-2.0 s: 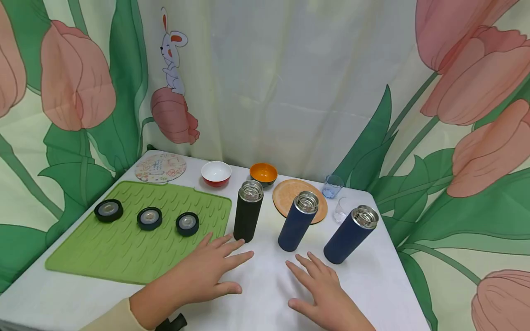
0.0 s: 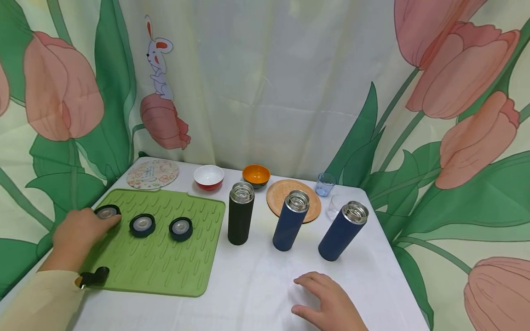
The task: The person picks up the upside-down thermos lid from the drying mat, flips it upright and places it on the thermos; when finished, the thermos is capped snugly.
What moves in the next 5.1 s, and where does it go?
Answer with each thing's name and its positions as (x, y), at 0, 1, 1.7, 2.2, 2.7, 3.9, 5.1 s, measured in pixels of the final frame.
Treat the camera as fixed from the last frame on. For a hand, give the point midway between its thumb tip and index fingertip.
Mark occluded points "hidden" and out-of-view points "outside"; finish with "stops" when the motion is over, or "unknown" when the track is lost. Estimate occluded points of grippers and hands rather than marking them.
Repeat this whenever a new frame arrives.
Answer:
black thermos lid with steel top: (108, 214) (222, 247) (243, 253) (247, 261) (249, 263) (245, 256) (245, 257)
left hand: (106, 222) (224, 250) (246, 258) (251, 266) (252, 266) (251, 261) (254, 262)
right hand: (293, 298) (281, 278) (259, 257) (252, 264) (253, 264) (254, 259) (251, 260)

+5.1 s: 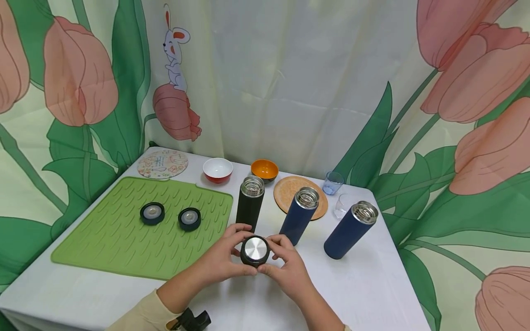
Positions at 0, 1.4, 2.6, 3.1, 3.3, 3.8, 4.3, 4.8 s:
black thermos lid with steel top: (255, 250) (234, 209) (252, 182) stops
left hand: (262, 256) (241, 212) (257, 185) stops
right hand: (259, 254) (247, 209) stops

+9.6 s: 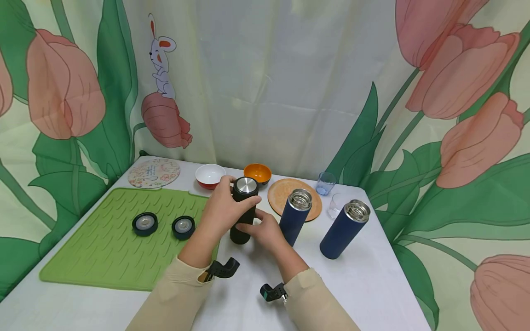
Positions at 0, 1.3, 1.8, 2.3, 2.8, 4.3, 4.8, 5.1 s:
left hand: (250, 191) (254, 190) (255, 189) (256, 189) (255, 188) (171, 200) (145, 229) (143, 231)
right hand: (242, 219) (242, 218) (242, 219) (242, 219) (242, 218) (275, 250) (287, 264) (288, 265)

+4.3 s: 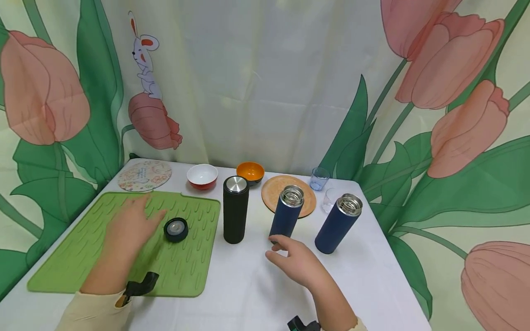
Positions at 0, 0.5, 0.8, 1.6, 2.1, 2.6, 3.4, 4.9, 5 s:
navy blue thermos lid: hidden (138, 226) (137, 226) (139, 229) (181, 233) (239, 256) (248, 251) stops
left hand: (161, 203) (135, 233) (134, 235) (134, 233) (182, 236) (239, 260) (247, 255) (250, 250) (249, 249)
right hand: (268, 249) (281, 262) (282, 264) (278, 268) (273, 261) (252, 255) stops

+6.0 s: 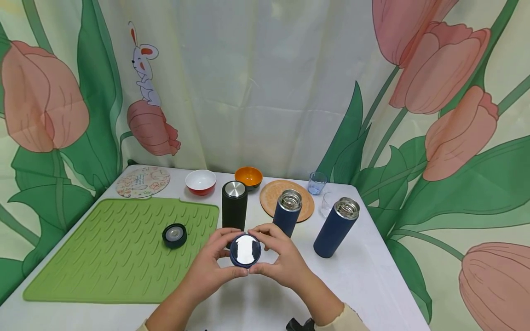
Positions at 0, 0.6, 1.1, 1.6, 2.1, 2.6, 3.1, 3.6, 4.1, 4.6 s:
navy blue thermos lid: (245, 250) (247, 257) (248, 258) (255, 253) (288, 204) (291, 194) stops
left hand: (251, 254) (256, 261) (256, 262) (264, 256) (296, 205) (298, 194) stops
right hand: (248, 251) (259, 248) (297, 209) (285, 218) stops

